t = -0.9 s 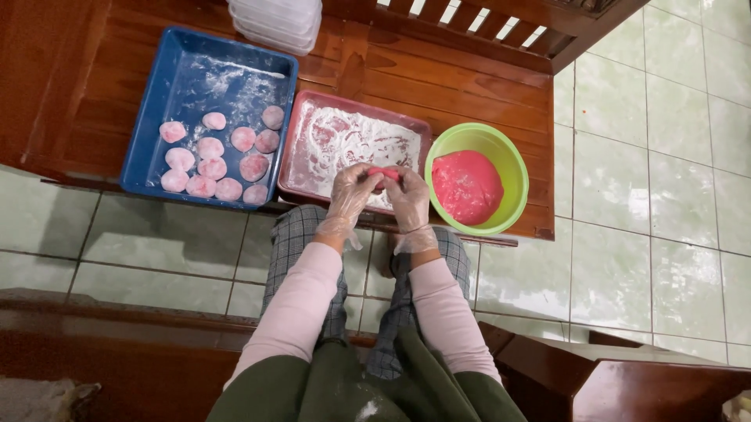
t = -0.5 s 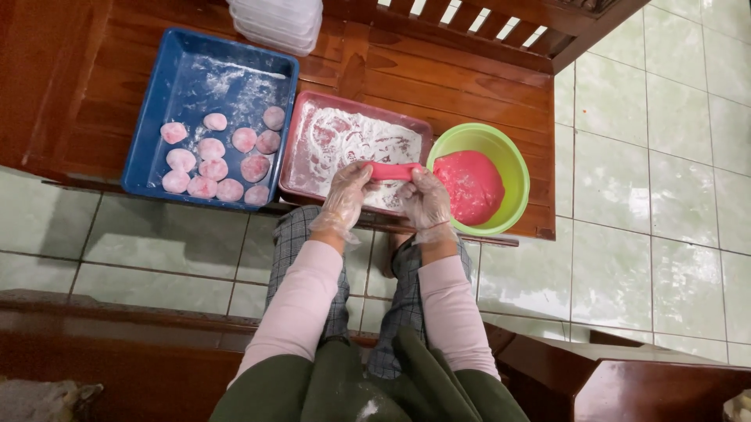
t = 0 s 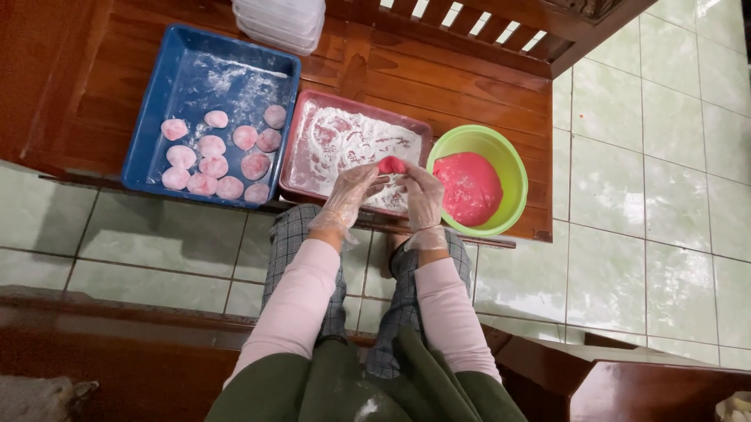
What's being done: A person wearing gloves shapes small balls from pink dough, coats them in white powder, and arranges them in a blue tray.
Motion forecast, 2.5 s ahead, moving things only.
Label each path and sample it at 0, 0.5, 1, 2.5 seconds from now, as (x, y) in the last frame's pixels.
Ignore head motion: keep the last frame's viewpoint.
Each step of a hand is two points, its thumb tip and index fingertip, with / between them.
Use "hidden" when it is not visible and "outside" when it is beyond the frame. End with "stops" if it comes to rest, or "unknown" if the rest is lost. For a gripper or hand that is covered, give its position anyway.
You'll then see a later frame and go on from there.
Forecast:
left hand: (380, 168)/(384, 164) (380, 165)/(379, 165) (386, 173)/(385, 175) (390, 173)/(391, 182)
right hand: (405, 177)/(400, 160) (397, 170)/(402, 153) (381, 176)/(386, 175) (379, 183)/(382, 168)

